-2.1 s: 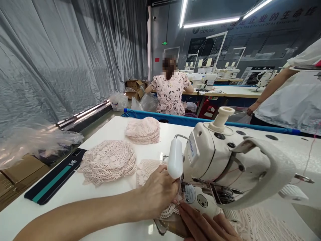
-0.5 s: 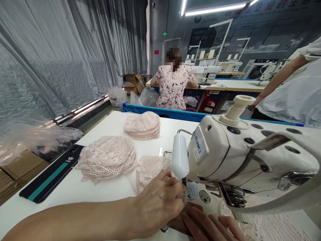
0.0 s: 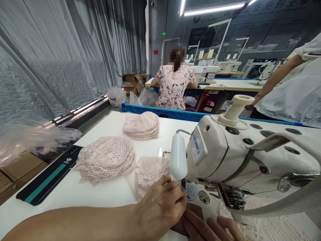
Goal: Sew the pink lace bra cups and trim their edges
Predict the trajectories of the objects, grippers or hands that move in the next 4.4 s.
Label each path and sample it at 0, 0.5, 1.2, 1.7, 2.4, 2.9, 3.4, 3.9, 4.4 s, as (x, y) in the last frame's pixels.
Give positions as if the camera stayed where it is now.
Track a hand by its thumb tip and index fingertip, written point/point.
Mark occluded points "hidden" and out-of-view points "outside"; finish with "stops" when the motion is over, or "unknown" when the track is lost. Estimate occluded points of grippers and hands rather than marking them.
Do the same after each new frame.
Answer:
left hand: (182, 199)/(181, 207) (186, 201)/(191, 205) (181, 200)/(181, 205) (181, 203)/(180, 207) (182, 205)/(180, 210) (188, 210)/(181, 208) (186, 209)/(181, 209) (180, 202)/(181, 207) (190, 213)/(181, 206)

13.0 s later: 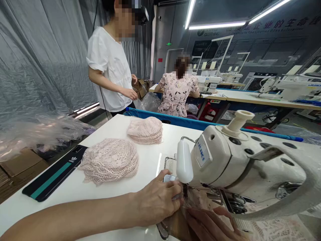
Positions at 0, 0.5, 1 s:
pink lace bra cup: (200, 202) (200, 198) outside
left hand: (178, 203)/(180, 201) (179, 197)/(177, 200) (160, 228)/(164, 236)

